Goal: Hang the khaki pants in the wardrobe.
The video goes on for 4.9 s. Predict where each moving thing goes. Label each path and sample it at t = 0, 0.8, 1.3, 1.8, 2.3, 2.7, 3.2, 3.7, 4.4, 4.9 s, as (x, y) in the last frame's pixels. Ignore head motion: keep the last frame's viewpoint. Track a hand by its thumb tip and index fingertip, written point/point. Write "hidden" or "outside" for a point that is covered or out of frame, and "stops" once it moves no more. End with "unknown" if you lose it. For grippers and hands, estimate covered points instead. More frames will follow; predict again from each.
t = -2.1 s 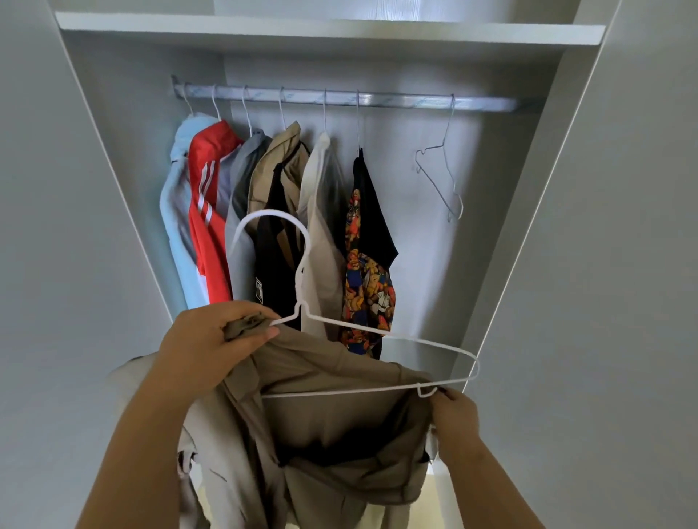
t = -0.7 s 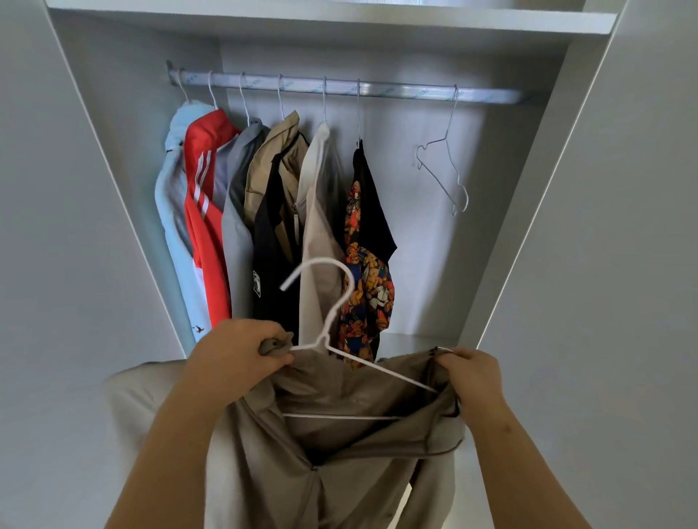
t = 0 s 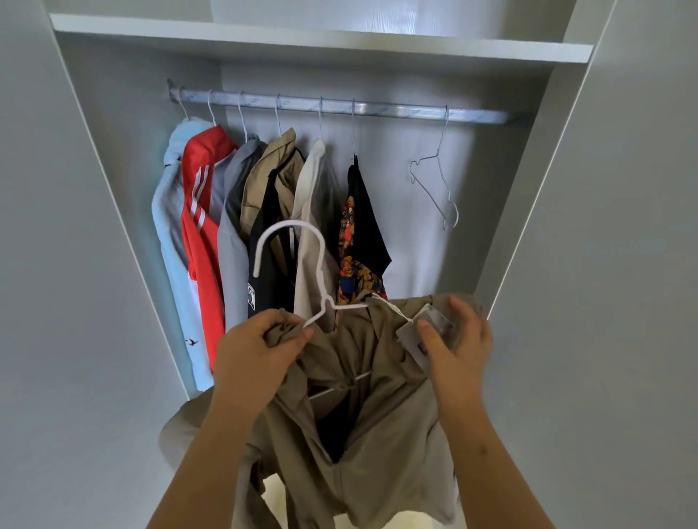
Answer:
khaki hooded jacket: (349, 425) (339, 436) (333, 457) (349, 462) (349, 452) (342, 450) (345, 442) (330, 444) (332, 433) (350, 467)
white clothes hanger: (333, 329) (324, 327) (346, 356) (362, 372) (346, 357) (356, 358) (356, 360) (352, 335) (367, 354) (386, 375)
left hand: (307, 328)/(307, 327) (301, 324)/(297, 317) (320, 350)/(319, 343) (300, 338)/(300, 316) (304, 309)/(303, 277) (300, 317)/(282, 356) (341, 297)/(354, 281) (315, 316)/(313, 325) (310, 319)/(324, 312) (351, 331)/(360, 346)
right hand: (418, 319)/(443, 297) (416, 340)/(417, 353) (393, 314)/(389, 341) (401, 335)/(416, 377) (373, 352)/(378, 365) (383, 352)/(386, 339) (388, 357)/(388, 349) (408, 334)/(409, 324) (407, 351)/(390, 344) (380, 354)/(390, 388)

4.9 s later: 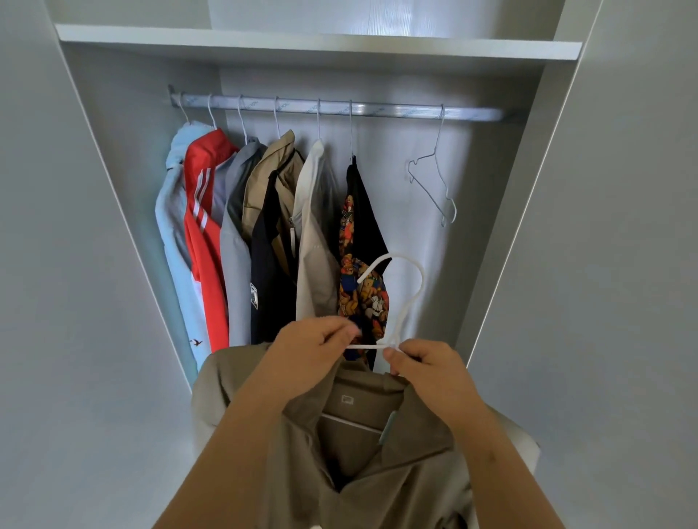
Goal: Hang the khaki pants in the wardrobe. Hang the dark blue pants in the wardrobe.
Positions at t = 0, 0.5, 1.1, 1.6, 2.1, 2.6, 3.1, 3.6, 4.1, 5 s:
khaki hooded jacket: (354, 458) (402, 443) (427, 358) (408, 251) (391, 240) (383, 254) (377, 274) (377, 274) (377, 274) hidden
white clothes hanger: (387, 365) (458, 386) (427, 272) (400, 162) (375, 151) (373, 153) (373, 153) (373, 153) hidden hidden
left hand: (352, 324)/(362, 339) (370, 312)/(376, 300) (367, 243)/(374, 237) (367, 177)/(359, 157) (347, 180)/(354, 167) (344, 194)/(352, 179) (360, 260)/(365, 252) (419, 414)/(426, 411) outside unknown
right hand: (381, 346)/(391, 378) (457, 389)/(462, 402) (426, 282)/(418, 283) (399, 172)/(394, 171) (373, 158)/(370, 159) (374, 179)/(381, 172) (384, 256)/(384, 247) (451, 424)/(448, 418) outside unknown

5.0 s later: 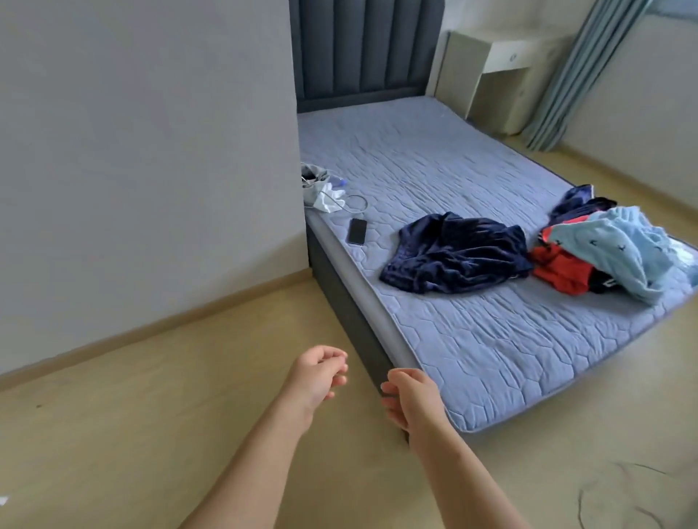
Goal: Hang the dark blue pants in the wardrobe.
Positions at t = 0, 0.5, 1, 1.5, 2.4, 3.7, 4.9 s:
dark blue velvet garment: (458, 254) (458, 254) (458, 254) (458, 254) (465, 235) (439, 220) (443, 188)
left hand: (339, 359)/(347, 357) (417, 282)/(424, 283) (408, 245)/(414, 247) (394, 262)/(396, 261) (421, 244)/(423, 240) (467, 152)/(466, 151) (399, 112)/(400, 105)
right hand: (389, 384)/(388, 381) (458, 311)/(455, 315) (444, 263)/(442, 261) (439, 284)/(438, 281) (449, 269)/(449, 266) (466, 133)/(474, 131) (500, 97)/(506, 91)

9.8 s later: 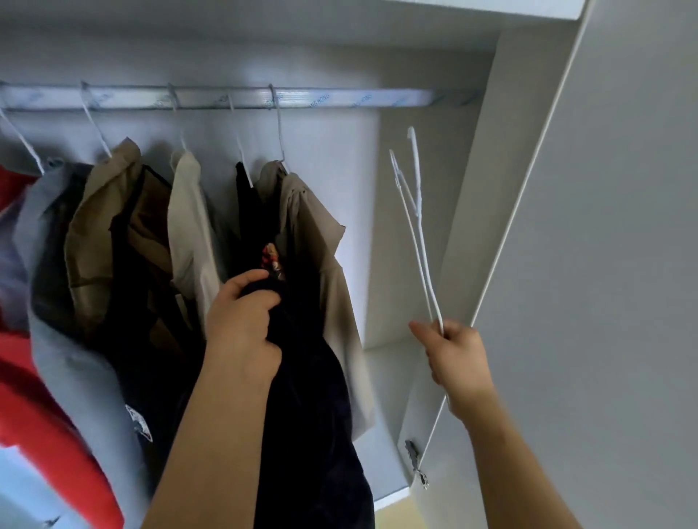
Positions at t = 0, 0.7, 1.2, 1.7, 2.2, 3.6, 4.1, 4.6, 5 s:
dark blue velvet garment: (305, 425) outside outside outside hidden hidden hidden outside outside
white notched wire hanger: (418, 235) outside outside outside outside outside outside outside outside
left hand: (275, 295)/(270, 266) outside outside outside outside outside outside outside unknown
right hand: (408, 323)/(440, 351) outside outside outside outside outside outside outside outside

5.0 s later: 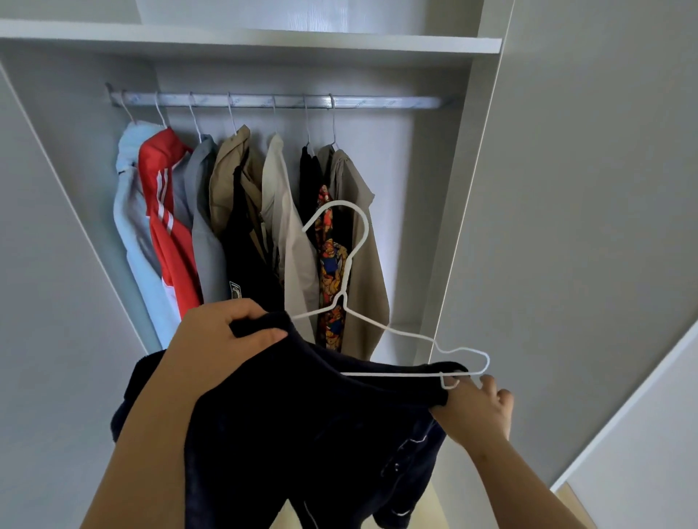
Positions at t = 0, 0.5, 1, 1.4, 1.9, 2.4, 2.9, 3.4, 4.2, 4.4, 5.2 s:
dark blue velvet garment: (300, 431) (314, 444) (332, 451) (349, 430) (357, 436) (363, 439) (377, 439) (343, 444) (364, 466) (371, 463) (458, 401)
white notched wire hanger: (344, 325) (342, 349) (382, 348) (391, 333) (404, 338) (420, 346) (410, 346) (371, 327) (390, 367) (408, 377) (458, 333)
left hand: (282, 331)/(277, 329) (289, 351)/(275, 356) (334, 355)/(321, 361) (335, 346)/(326, 346) (363, 339)/(351, 328) (307, 346)/(314, 337) (352, 354)/(334, 366) (310, 317)/(310, 327) (344, 342)/(341, 338) (345, 326)/(351, 329) (370, 319)/(381, 323)
right hand: (441, 393)/(433, 381) (457, 389)/(453, 385) (404, 378)/(393, 379) (416, 349)/(458, 306) (413, 345)/(422, 341) (446, 339)/(461, 344) (434, 339)/(449, 344) (452, 347)/(462, 343) (401, 362)/(422, 385) (415, 380)/(428, 396) (458, 338)/(457, 342)

